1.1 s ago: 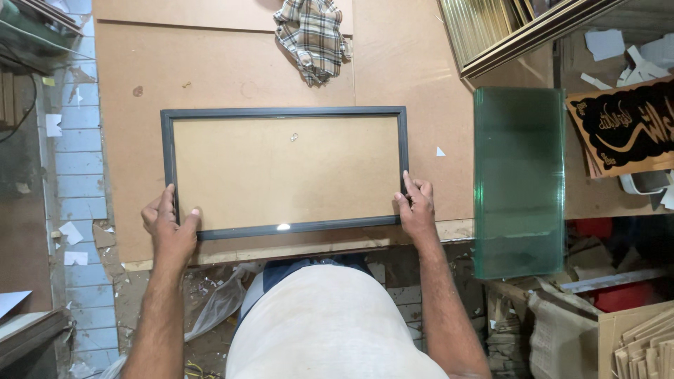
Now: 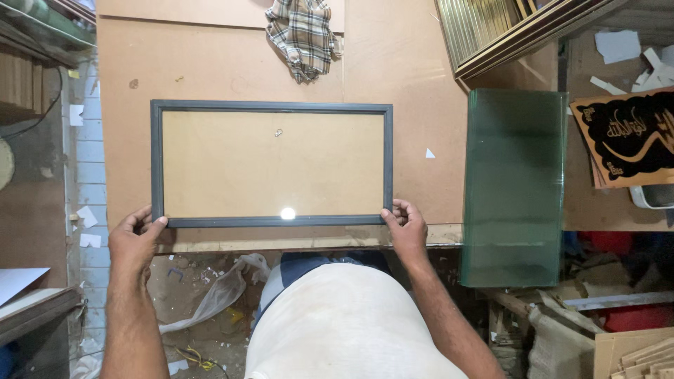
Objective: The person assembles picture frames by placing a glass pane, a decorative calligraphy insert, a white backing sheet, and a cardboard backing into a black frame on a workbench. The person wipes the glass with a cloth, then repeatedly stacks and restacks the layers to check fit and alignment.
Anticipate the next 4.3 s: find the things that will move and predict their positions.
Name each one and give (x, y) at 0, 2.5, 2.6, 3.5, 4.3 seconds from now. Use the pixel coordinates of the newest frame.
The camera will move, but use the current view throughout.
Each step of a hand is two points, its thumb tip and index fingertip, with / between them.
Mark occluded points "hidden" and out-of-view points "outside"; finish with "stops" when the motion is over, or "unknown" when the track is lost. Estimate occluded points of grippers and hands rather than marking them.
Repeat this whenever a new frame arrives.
black picture frame with glass: (272, 163) (312, 174) (312, 174) (312, 174) (266, 176)
calligraphy sheet with white back: (629, 137) outside outside (275, 160) (259, 178)
right hand: (384, 212)/(393, 202) outside outside (409, 209)/(410, 205) (383, 211)/(401, 209)

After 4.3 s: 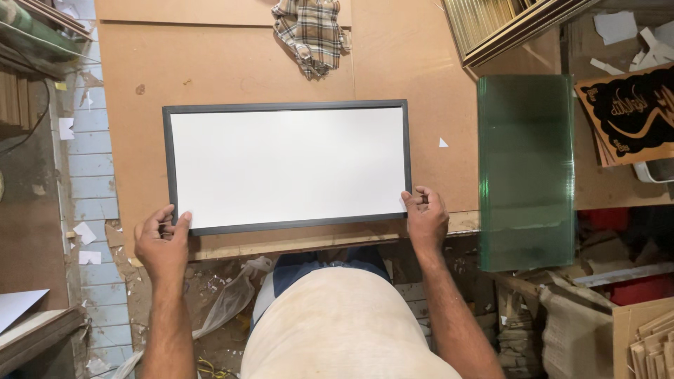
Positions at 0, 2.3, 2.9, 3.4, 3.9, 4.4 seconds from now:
black picture frame with glass: (288, 166) (559, 236) (559, 236) (559, 236) (559, 236) (281, 156)
calligraphy sheet with white back: (288, 166) (561, 233) (561, 233) (561, 233) hidden hidden
brown cardboard backing board: hidden outside (413, 174) (284, 187) (284, 163) (285, 160)
right hand: (402, 195)/(418, 193) outside (604, 269)/(593, 253) (411, 224)/(413, 201) (390, 195)/(407, 172) (390, 209)/(401, 187)

